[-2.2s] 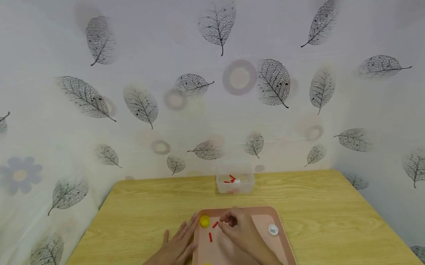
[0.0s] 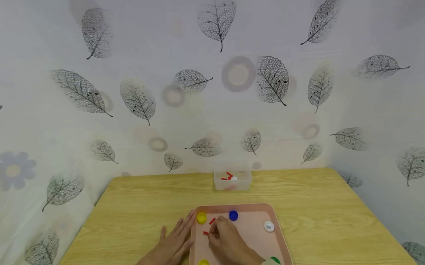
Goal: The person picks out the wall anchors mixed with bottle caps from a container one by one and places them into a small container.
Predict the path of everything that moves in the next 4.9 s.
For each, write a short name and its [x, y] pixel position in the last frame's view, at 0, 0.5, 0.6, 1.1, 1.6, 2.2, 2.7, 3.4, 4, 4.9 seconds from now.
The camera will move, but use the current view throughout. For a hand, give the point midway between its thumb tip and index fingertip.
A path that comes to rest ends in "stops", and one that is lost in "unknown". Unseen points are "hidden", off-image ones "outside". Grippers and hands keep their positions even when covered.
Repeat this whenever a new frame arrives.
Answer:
red plastic wall anchor: [207, 233] [209, 227] [210, 225] [218, 224] [228, 211] [232, 198] [236, 186] [236, 173] [232, 173] hidden
right hand: [209, 237] [212, 230] [215, 228] [223, 227] [231, 216] [236, 201] [239, 189] [238, 176] [235, 175] [229, 176]

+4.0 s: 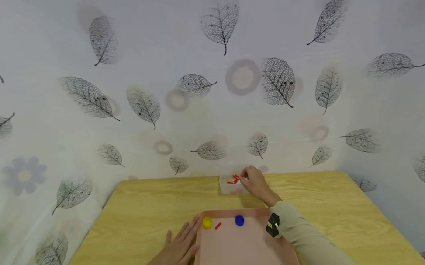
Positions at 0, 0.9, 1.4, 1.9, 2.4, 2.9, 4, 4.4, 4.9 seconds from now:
red plastic wall anchor: [218, 225] [218, 225] [218, 225] [218, 225] [218, 225] [218, 225] [218, 227] [220, 223] [229, 219]
right hand: [240, 178] [234, 180] [233, 189] [228, 204] [224, 220] [221, 227] [221, 229] [223, 227] [231, 223]

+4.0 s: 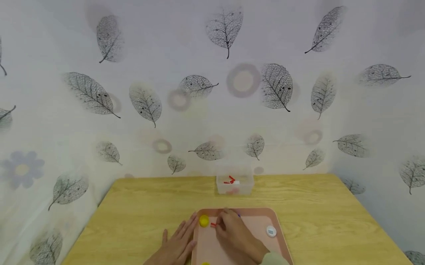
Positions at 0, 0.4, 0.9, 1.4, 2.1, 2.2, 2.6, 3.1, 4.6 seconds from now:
red plastic wall anchor: [214, 224] [217, 220] [225, 216] [229, 203] [238, 184] [239, 182] [241, 176] [241, 174] [239, 185]
right hand: [217, 226] [219, 224] [228, 220] [233, 206] [242, 187] [243, 185] [244, 179] stops

